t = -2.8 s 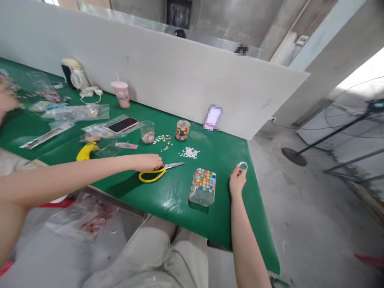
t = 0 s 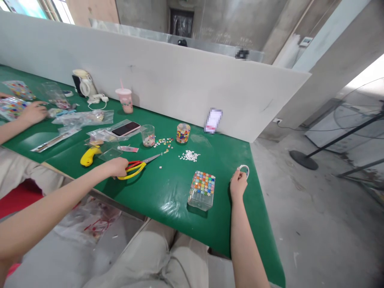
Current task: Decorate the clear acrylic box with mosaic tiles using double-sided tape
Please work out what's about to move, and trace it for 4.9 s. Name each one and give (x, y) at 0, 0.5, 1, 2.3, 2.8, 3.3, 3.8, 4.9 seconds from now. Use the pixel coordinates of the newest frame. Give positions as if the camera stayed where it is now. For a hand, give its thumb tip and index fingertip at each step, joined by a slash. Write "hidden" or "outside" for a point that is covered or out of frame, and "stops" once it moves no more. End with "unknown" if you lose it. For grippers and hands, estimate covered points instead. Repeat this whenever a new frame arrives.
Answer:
thin white double-sided tape roll: (244, 171) (244, 171) (242, 171) (221, 139) (223, 148) (226, 148) (223, 153) (222, 155)
left hand: (129, 174)/(126, 172) (163, 169)/(158, 165) (166, 169)/(165, 165) (205, 137)/(212, 141) (213, 131)/(215, 140) (214, 147)/(222, 144) (212, 162)/(219, 160) (212, 165)/(218, 163)
right hand: (234, 170)/(236, 169) (234, 169)/(236, 169) (232, 169)/(234, 167) (224, 153)/(216, 160) (230, 160)/(221, 169) (231, 161)/(221, 169) (230, 163)/(216, 166) (229, 159)/(219, 171)

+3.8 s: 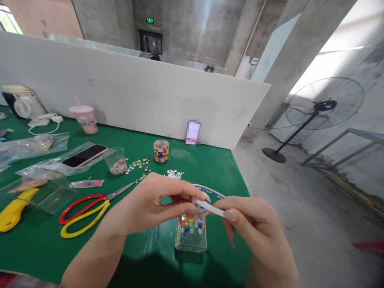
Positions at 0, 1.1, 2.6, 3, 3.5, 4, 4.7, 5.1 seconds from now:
thin white double-sided tape roll: (211, 200) (210, 200) (213, 194) (210, 185) (231, 170) (204, 169) (207, 177) (207, 177)
left hand: (197, 208)/(206, 202) (199, 210)/(207, 206) (207, 197)/(209, 188) (204, 181)/(205, 169) (179, 159)/(182, 154) (174, 158)/(182, 157) (197, 174)/(201, 159) (209, 179)/(202, 163)
right hand: (222, 207)/(204, 213) (219, 199)/(209, 216) (217, 197)/(205, 210) (215, 195)/(203, 203) (238, 181)/(225, 188) (207, 171)/(201, 177) (203, 179)/(188, 169) (205, 186)/(196, 182)

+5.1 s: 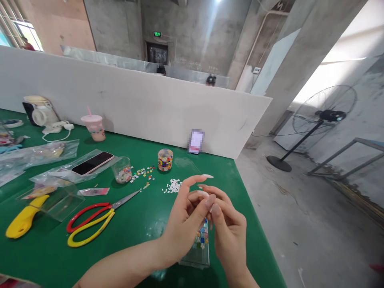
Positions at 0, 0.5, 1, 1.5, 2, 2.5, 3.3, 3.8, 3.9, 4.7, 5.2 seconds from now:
left hand: (214, 196)/(207, 179) (204, 189)/(198, 187) (211, 217)/(208, 227) (205, 216)/(208, 223) (203, 213)/(209, 215) (202, 212)/(211, 211) (202, 215)/(207, 221) (195, 220)/(206, 222) (197, 218)/(206, 222) (200, 216)/(205, 221) (197, 215)/(204, 222)
right hand: (209, 202)/(201, 198) (206, 206)/(206, 201) (214, 206)/(214, 200) (213, 208)/(212, 204) (213, 204)/(208, 202) (213, 203)/(207, 200) (211, 207)/(208, 205) (211, 204)/(207, 204) (211, 204)/(207, 204) (207, 205)/(205, 202) (205, 204)/(204, 200)

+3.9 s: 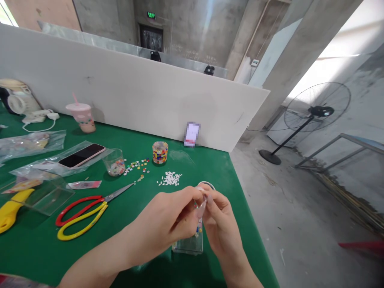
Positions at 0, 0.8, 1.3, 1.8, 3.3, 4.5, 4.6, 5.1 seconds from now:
left hand: (191, 211)/(201, 214) (194, 208)/(199, 213) (191, 207)/(199, 214) (190, 207)/(194, 215) (168, 171)/(166, 170) (172, 179)/(176, 175) (172, 178)/(175, 175) (180, 185)/(182, 181)
right hand: (207, 197)/(202, 196) (202, 198)/(200, 195) (200, 196)/(199, 193) (203, 192)/(197, 198) (203, 237)/(196, 230) (200, 228)/(208, 242) (201, 227)/(208, 243) (203, 226)/(207, 243)

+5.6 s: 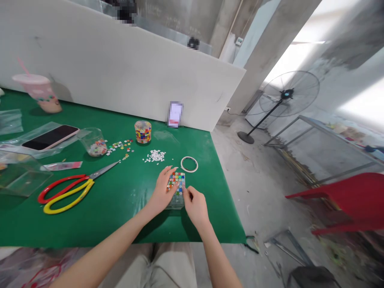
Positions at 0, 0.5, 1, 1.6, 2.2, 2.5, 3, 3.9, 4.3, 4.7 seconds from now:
thin white double-sided tape roll: (189, 164) (189, 164) (189, 164) (191, 165) (193, 169) (193, 168) (190, 171) (202, 144) (188, 162) (187, 160)
left hand: (176, 182)/(177, 170) (176, 182)/(177, 171) (175, 183)/(177, 172) (137, 154)/(134, 151) (133, 153)/(130, 149) (132, 154)/(130, 150) (133, 151)/(130, 148) (184, 172)/(199, 152) (171, 142)/(167, 154) (177, 144)/(184, 153)
right hand: (184, 188)/(190, 201) (185, 186)/(185, 199) (185, 186)/(186, 200) (185, 170)/(187, 168) (186, 173)/(188, 178) (186, 172)/(188, 178) (186, 173)/(186, 179) (198, 159)/(188, 152) (195, 170)/(181, 164) (195, 169)/(182, 169)

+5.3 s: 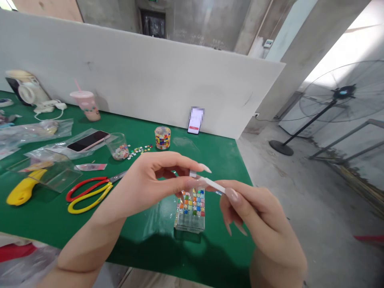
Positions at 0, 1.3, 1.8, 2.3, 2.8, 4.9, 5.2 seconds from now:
thin white double-sided tape roll: (208, 183) (213, 184) (214, 183) (216, 180) (215, 180) hidden hidden
left hand: (200, 181)/(207, 174) (204, 199)/(213, 195) (201, 191)/(211, 192) (203, 187)/(211, 189) (207, 182)/(212, 178) (195, 173)/(199, 157) (197, 165)/(203, 161)
right hand: (226, 191)/(202, 189) (212, 197)/(200, 204) (212, 196)/(214, 214) (211, 191)/(212, 209) (210, 189)/(211, 208) unknown

